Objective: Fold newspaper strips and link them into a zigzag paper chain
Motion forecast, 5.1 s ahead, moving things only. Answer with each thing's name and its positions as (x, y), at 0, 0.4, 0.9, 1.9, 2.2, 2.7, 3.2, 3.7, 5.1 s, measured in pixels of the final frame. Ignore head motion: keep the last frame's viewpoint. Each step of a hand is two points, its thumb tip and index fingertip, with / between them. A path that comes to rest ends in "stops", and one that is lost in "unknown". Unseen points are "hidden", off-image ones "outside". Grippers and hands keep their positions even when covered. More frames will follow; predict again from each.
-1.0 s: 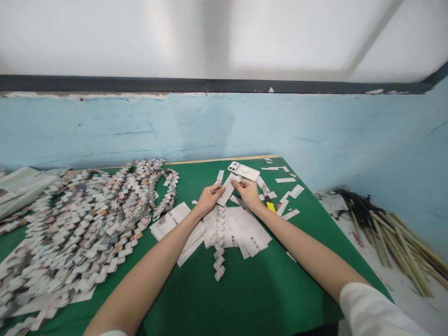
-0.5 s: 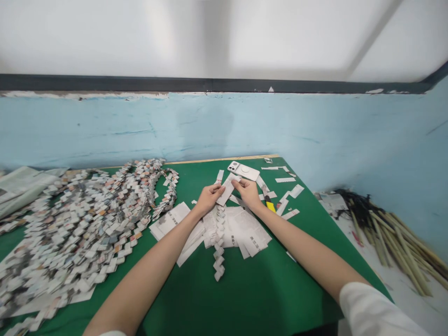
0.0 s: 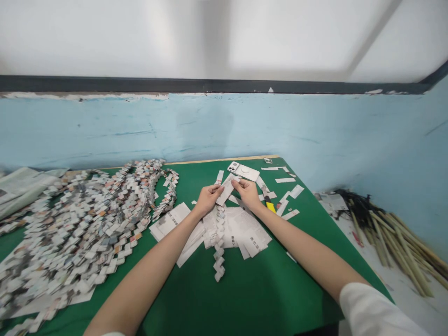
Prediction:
folded newspaper strip: (227, 189) (229, 195) (220, 182) (225, 183) (225, 183) (227, 183) (230, 184) (226, 181) (223, 192)
left hand: (225, 187)/(226, 191) (228, 191)/(229, 195) (219, 182)/(218, 195) (222, 184)/(223, 193) (222, 184)/(223, 194) (223, 184)/(225, 196) (226, 186)/(226, 197) (223, 183)/(225, 195) (215, 184)/(225, 186)
right hand: (232, 181)/(236, 190) (228, 185)/(228, 189) (235, 180)/(234, 173) (233, 180)/(237, 185) (233, 180)/(238, 185) (234, 178)/(241, 187) (225, 187)/(228, 190) (236, 176)/(237, 187) (230, 183)/(231, 176)

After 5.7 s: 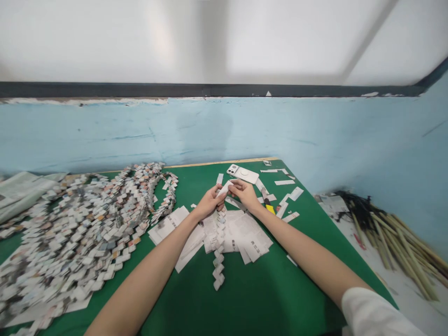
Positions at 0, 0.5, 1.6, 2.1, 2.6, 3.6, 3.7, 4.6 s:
left hand: (227, 193)/(226, 192) (223, 189)/(226, 194) (222, 189)/(221, 186) (222, 194)/(222, 192) (224, 195)/(222, 195) (228, 193)/(229, 201) stops
right hand: (228, 187)/(228, 185) (230, 189)/(226, 180) (235, 183)/(233, 181) (239, 182)/(239, 184) (235, 181)/(239, 178) (228, 190)/(229, 182) (229, 189)/(229, 182) (229, 186)/(230, 193)

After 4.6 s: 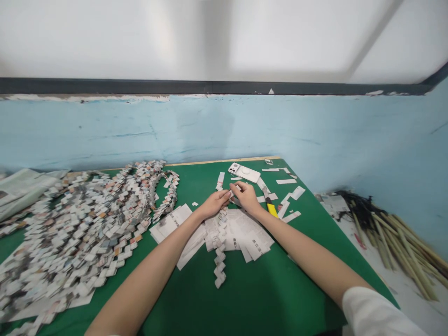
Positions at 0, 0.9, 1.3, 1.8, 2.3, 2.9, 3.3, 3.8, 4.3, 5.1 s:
left hand: (232, 193)/(230, 202) (229, 189)/(227, 200) (229, 190)/(227, 202) (225, 187)/(227, 194) (220, 185)/(222, 183) (227, 189)/(231, 198) (228, 191)/(228, 198) (229, 192)/(229, 194) (223, 189)/(219, 196) (222, 185)/(223, 191)
right hand: (230, 184)/(232, 191) (241, 175)/(241, 186) (235, 178)/(240, 190) (238, 176)/(236, 185) (238, 181)/(236, 179) (236, 187)/(234, 187) (234, 182)/(230, 182) (233, 180)/(231, 188) (227, 193)/(226, 184) (231, 183)/(232, 186)

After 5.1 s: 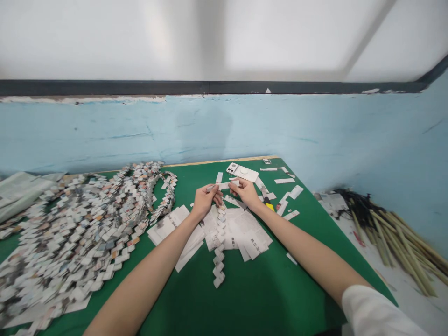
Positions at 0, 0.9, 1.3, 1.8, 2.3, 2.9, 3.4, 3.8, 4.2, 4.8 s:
left hand: (220, 185)/(221, 191) (221, 188)/(222, 186) (218, 183)/(227, 185) (226, 192)/(228, 198) (226, 193)/(227, 198) (226, 192)/(227, 199) (227, 193)/(228, 199) (228, 193)/(227, 201) stops
right hand: (229, 184)/(230, 186) (236, 181)/(234, 181) (236, 186)/(234, 187) (231, 186)/(228, 185) (229, 184)/(225, 189) (228, 183)/(224, 189) (227, 184)/(223, 191) (230, 181)/(227, 190) (239, 175)/(234, 181) (248, 169)/(241, 175)

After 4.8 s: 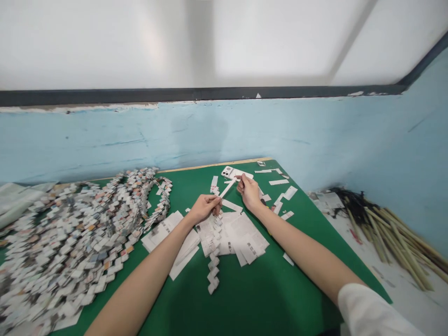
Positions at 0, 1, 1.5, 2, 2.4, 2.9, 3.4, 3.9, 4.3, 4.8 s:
folded newspaper strip: (227, 189) (217, 197) (220, 193) (220, 194) (219, 193) stops
left hand: (223, 198)/(222, 207) (216, 192)/(221, 205) (220, 195)/(221, 204) (222, 195)/(220, 207) (219, 193)/(219, 201) (218, 192)/(217, 200) (216, 190)/(215, 198) (219, 193)/(219, 200) (216, 190)/(215, 198) (219, 193)/(217, 200)
right hand: (242, 172)/(236, 179) (224, 197)/(213, 193) (224, 189)/(219, 191) (222, 187)/(228, 200) (223, 187)/(227, 198) (224, 185)/(225, 198) (220, 196)/(224, 207) (218, 194)/(222, 208) (219, 194)/(222, 209) (216, 197)/(220, 210)

